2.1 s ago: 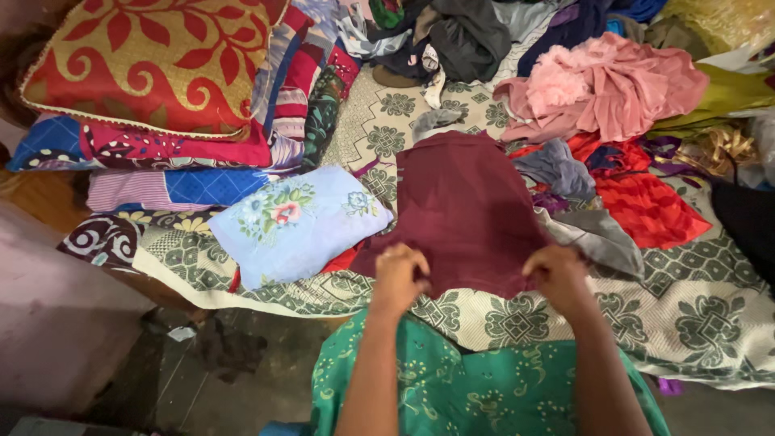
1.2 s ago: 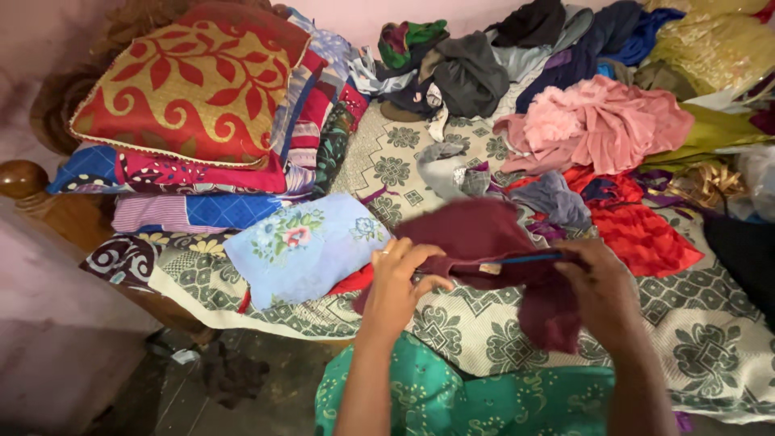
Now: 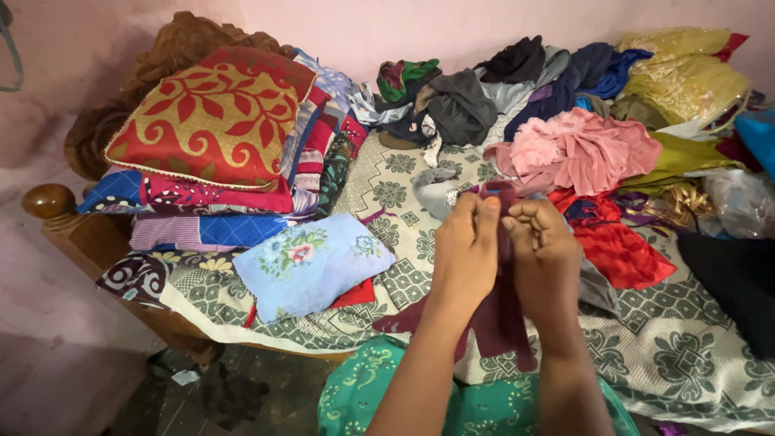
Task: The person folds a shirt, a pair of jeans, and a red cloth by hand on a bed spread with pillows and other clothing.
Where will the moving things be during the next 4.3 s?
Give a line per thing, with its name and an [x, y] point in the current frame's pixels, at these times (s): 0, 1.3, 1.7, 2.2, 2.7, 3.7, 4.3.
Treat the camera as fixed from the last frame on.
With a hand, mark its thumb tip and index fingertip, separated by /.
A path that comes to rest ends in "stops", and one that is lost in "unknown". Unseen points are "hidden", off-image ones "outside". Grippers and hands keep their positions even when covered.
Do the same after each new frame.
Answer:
maroon T-shirt: [496, 297] [482, 242] [508, 263] [444, 147] [474, 222] [431, 310] [424, 304]
left hand: [493, 198]/[486, 217] [508, 144]/[491, 126] [503, 159]/[464, 125] [426, 96]/[422, 74] [427, 233]/[433, 217] [422, 383]/[430, 369] [424, 394]/[426, 387]
right hand: [510, 221]/[510, 216] [554, 259]/[558, 248] [644, 187]/[640, 174] [523, 106]/[521, 105] [519, 219]/[517, 216] [472, 408]/[473, 343] [430, 306]/[410, 300]

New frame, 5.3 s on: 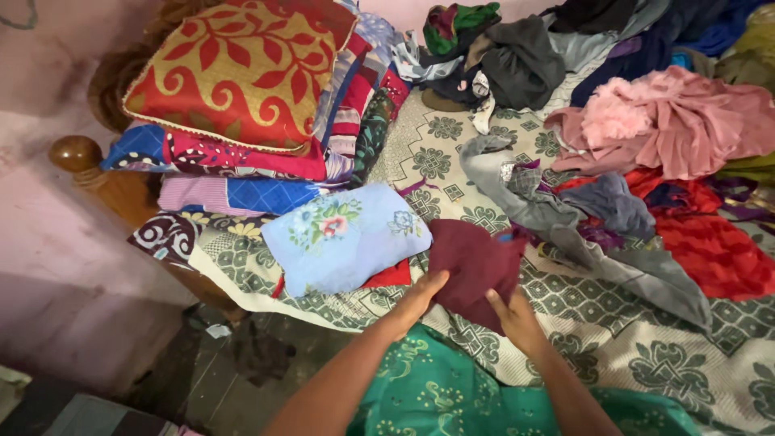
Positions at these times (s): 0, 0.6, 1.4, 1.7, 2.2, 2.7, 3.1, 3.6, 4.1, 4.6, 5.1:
maroon T-shirt: [475, 269] [462, 268] [460, 258] [470, 223] [409, 102] [385, 152] stops
grey jeans: [569, 236] [569, 236] [569, 236] [569, 236] [569, 236] [569, 236] [569, 212] [657, 145] [609, 332] [579, 327] [725, 194]
left hand: [444, 272]/[446, 266] [437, 288]/[429, 298] [444, 282]/[438, 293] [410, 250]/[412, 254] [417, 256]/[399, 235] [422, 269]/[412, 238] [420, 277]/[416, 249] [432, 261]/[437, 235] [562, 359]/[560, 279] [499, 274]/[542, 237] [657, 93]/outside
right hand: [488, 294]/[489, 283] [469, 269]/[490, 246] [471, 312]/[457, 264] [498, 221]/[496, 216] [414, 142]/[403, 117] [460, 157]/[456, 143] [572, 192]/[582, 185] [753, 62]/[721, 50] outside/[763, 233] [725, 296]/[702, 260] outside

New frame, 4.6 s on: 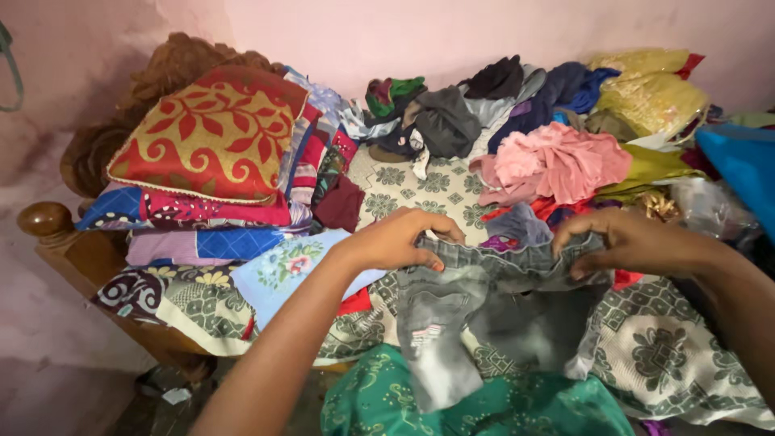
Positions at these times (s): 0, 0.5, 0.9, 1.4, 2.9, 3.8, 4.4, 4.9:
grey jeans: [503, 309] [546, 199] [557, 236] [528, 239] [519, 226] [487, 203] [465, 219] [438, 206]
left hand: [438, 267]/[461, 238] [483, 151]/[487, 85] [458, 112]/[488, 43] [444, 97]/[484, 94] [547, 27]/[539, 8] [620, 74]/[577, 9] [641, 68]/outside [469, 27]/outside
right hand: [574, 264]/[560, 245] [735, 148]/[713, 135] [773, 141]/outside [650, 194]/[590, 141] [570, 104]/[575, 87] [501, 280]/[520, 251] [466, 358]/[505, 314] [527, 345]/[526, 333]

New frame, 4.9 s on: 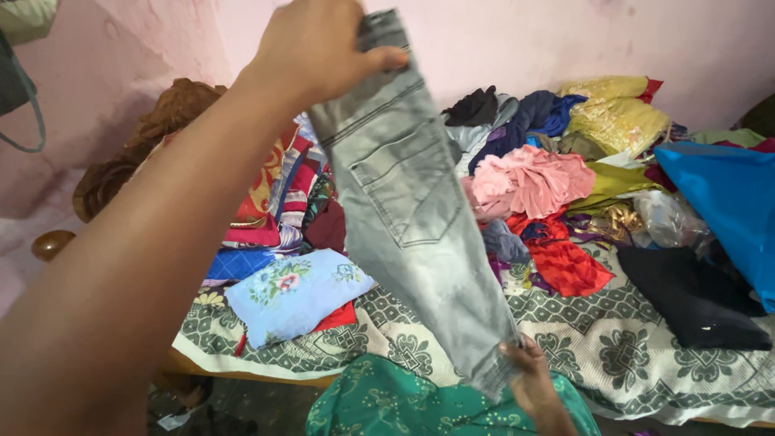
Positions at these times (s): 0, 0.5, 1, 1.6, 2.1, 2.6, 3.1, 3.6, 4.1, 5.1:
grey jeans: [414, 218] [421, 265] [507, 320] [477, 310] [483, 312] [486, 313] [483, 311] [452, 304] [444, 299] [475, 283]
left hand: [401, 64]/[344, 41] [338, 178]/[307, 183] [400, 281]/[384, 291] [434, 288]/[420, 270] [417, 282]/[409, 273] [393, 275]/[379, 274] [393, 277]/[375, 279] [384, 278]/[372, 291] [386, 286]/[381, 292] [493, 306]/[495, 279]
right hand: [503, 346]/[503, 335] [550, 311]/[561, 296] [620, 313]/[624, 303] [487, 307]/[486, 287] [557, 305]/[566, 299] [599, 321]/[614, 310] [599, 306]/[637, 315] [508, 280]/[527, 264] [447, 296]/[462, 271] [510, 288]/[508, 287]

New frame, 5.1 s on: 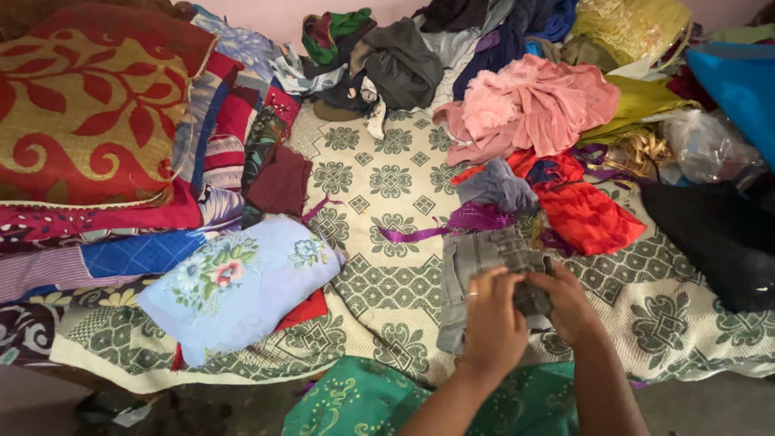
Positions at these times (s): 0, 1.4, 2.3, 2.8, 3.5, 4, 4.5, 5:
grey jeans: [490, 279] [363, 153] [340, 181] stops
blue-grey shorts: [496, 187] [496, 187] [517, 190] [494, 205] [465, 339] [474, 321] [489, 358] [479, 342]
left hand: [516, 308]/[519, 272] [343, 247]/[332, 228] [347, 244]/[340, 226] [386, 243]/[391, 238] [477, 283]/[463, 315] [457, 330]/[449, 297] [472, 310]/[446, 302] [429, 289]/[426, 287]
right hand: [532, 273]/[526, 268] [371, 174]/[387, 131] [473, 187]/[478, 174] [507, 222]/[507, 209] [496, 307]/[490, 255] [513, 316]/[489, 280] [528, 284]/[518, 258] [534, 288]/[527, 259]

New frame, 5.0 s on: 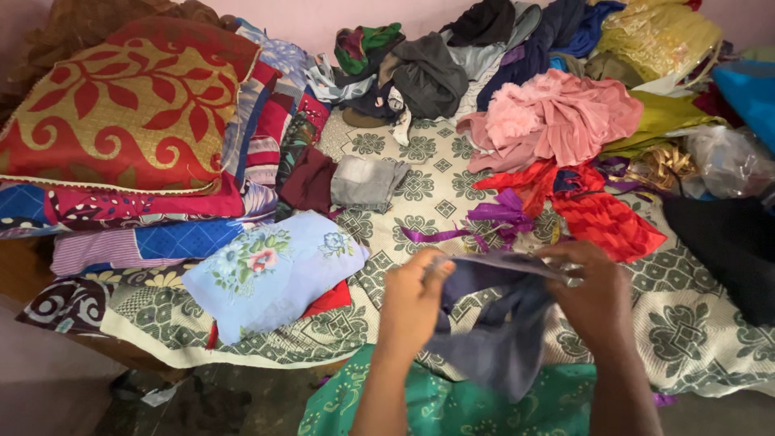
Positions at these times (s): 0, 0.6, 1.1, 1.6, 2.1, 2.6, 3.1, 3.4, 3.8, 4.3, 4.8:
blue-grey shorts: [494, 321] [481, 318] [445, 258] [477, 290] [488, 299] [479, 310] [501, 324] [483, 302] [481, 295] [483, 323] [416, 253]
left hand: [450, 274]/[447, 274] [408, 264]/[394, 278] [443, 256]/[436, 250] [434, 260]/[436, 255] [399, 284]/[415, 280] [390, 298]/[409, 290] [424, 269]/[409, 269] [479, 278]/[462, 275] [468, 290]/[471, 255] [489, 265]/[460, 248] [428, 209]/[410, 197]
right hand: [546, 280]/[541, 254] [561, 275]/[581, 283] [496, 290]/[474, 259] [566, 286]/[532, 269] [560, 273]/[561, 275] [561, 291]/[577, 278] [588, 261]/[589, 251] [508, 271]/[513, 257] [486, 291]/[489, 255] [499, 279]/[495, 250] [462, 288]/[459, 276]

